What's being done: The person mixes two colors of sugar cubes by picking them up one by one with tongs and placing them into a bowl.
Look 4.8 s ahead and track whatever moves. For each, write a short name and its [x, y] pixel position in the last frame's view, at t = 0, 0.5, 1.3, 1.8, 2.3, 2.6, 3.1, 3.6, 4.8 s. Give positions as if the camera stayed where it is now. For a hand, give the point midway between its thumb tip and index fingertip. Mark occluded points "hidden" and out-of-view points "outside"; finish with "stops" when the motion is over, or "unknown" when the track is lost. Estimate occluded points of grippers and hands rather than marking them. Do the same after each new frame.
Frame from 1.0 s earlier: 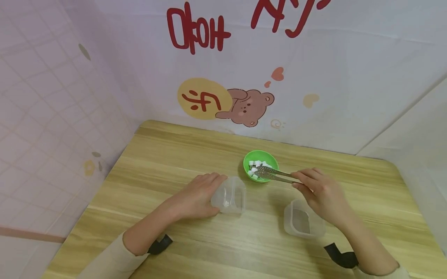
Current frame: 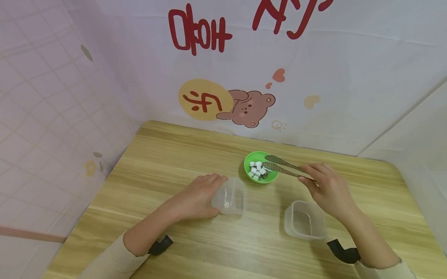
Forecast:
metal tongs: [287, 168] [280, 177] [254, 202] [247, 204] [258, 197] [257, 197] [248, 195] [255, 193] [290, 166]
white sugar cube: [226, 205] [226, 205] hidden hidden [226, 194] [226, 195] [227, 194] [232, 190] [267, 159]
right hand: [301, 175] [294, 184] [265, 205] [257, 207] [267, 201] [266, 201] [258, 199] [265, 197] [304, 173]

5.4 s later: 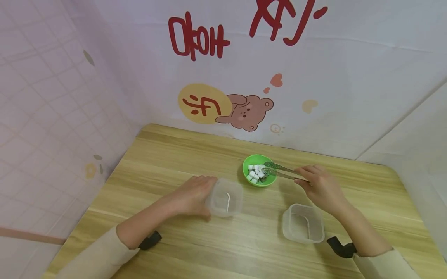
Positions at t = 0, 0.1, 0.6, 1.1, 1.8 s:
metal tongs: [286, 172] [285, 172] [302, 171] [314, 179] [312, 187]
right hand: [297, 178] [297, 178] [315, 179] [325, 187] [323, 197]

